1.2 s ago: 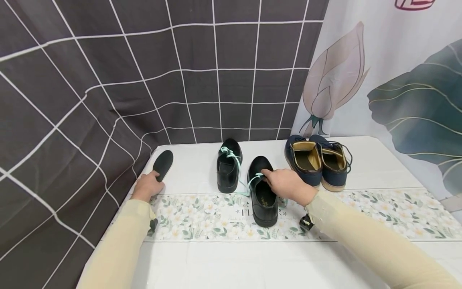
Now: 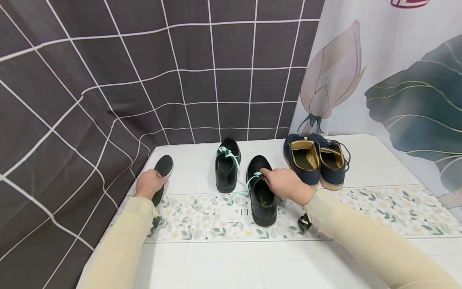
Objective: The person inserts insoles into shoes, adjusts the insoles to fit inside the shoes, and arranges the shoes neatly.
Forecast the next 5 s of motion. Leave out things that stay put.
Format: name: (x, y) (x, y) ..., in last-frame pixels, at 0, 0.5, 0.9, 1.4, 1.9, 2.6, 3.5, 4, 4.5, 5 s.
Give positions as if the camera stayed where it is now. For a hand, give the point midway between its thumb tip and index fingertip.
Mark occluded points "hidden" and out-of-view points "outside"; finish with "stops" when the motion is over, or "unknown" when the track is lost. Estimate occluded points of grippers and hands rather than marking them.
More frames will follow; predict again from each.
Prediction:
black insole with green edge: (160, 178) (160, 183) (163, 188) (176, 202) (191, 212) (240, 215) (259, 215) (262, 224) (259, 212) (264, 210)
black shoe with mint laces: (262, 191) (262, 191) (262, 191) (262, 192) (262, 191) (263, 191) (262, 186) (259, 178) stops
left hand: (164, 181) (164, 182) (166, 184) (183, 196) (201, 204) (256, 209) (269, 210) (274, 210) (265, 205) (268, 200)

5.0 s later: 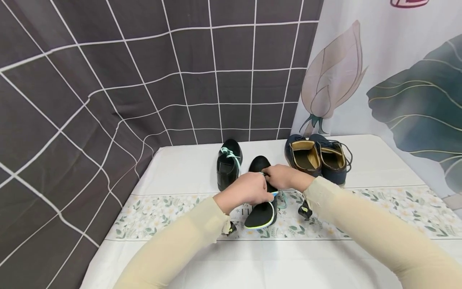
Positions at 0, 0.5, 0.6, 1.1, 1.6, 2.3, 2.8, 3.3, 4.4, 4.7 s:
black shoe with mint laces: (262, 181) (262, 185) (262, 185) (263, 191) stops
left hand: (267, 200) (273, 197) (274, 196) (270, 192) (271, 188) (276, 195) (273, 200) (272, 196) (272, 192) (277, 195)

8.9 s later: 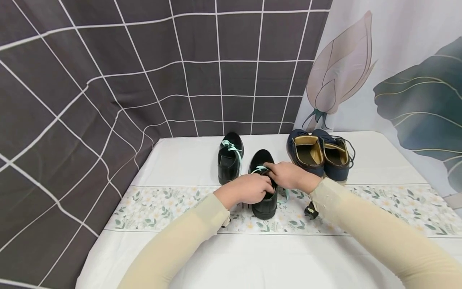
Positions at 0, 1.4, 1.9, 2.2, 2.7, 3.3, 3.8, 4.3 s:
black shoe with mint laces: (263, 185) (263, 185) (263, 185) (263, 184) (258, 179) (240, 174) (224, 172) (204, 164)
left hand: (274, 191) (250, 177) (248, 175) (250, 176) (246, 173) (232, 175) (214, 174) (194, 166)
right hand: (269, 168) (271, 169) (278, 173) (279, 172) (275, 166) (254, 165) (236, 167) (242, 177)

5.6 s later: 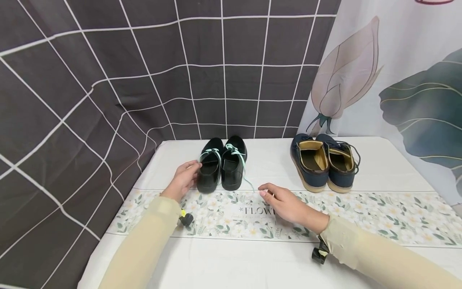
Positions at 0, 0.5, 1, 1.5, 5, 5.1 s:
navy shoe with tan lining: (310, 162) (310, 162) (310, 162) (310, 162) (288, 166) (283, 166)
navy shoe with tan lining: (339, 163) (339, 163) (339, 163) (339, 163) (312, 166) (307, 165)
left hand: (201, 163) (203, 164) (201, 161) (218, 160) (223, 166) (223, 166)
right hand: (262, 191) (266, 192) (275, 188) (313, 163) (307, 167) (301, 166)

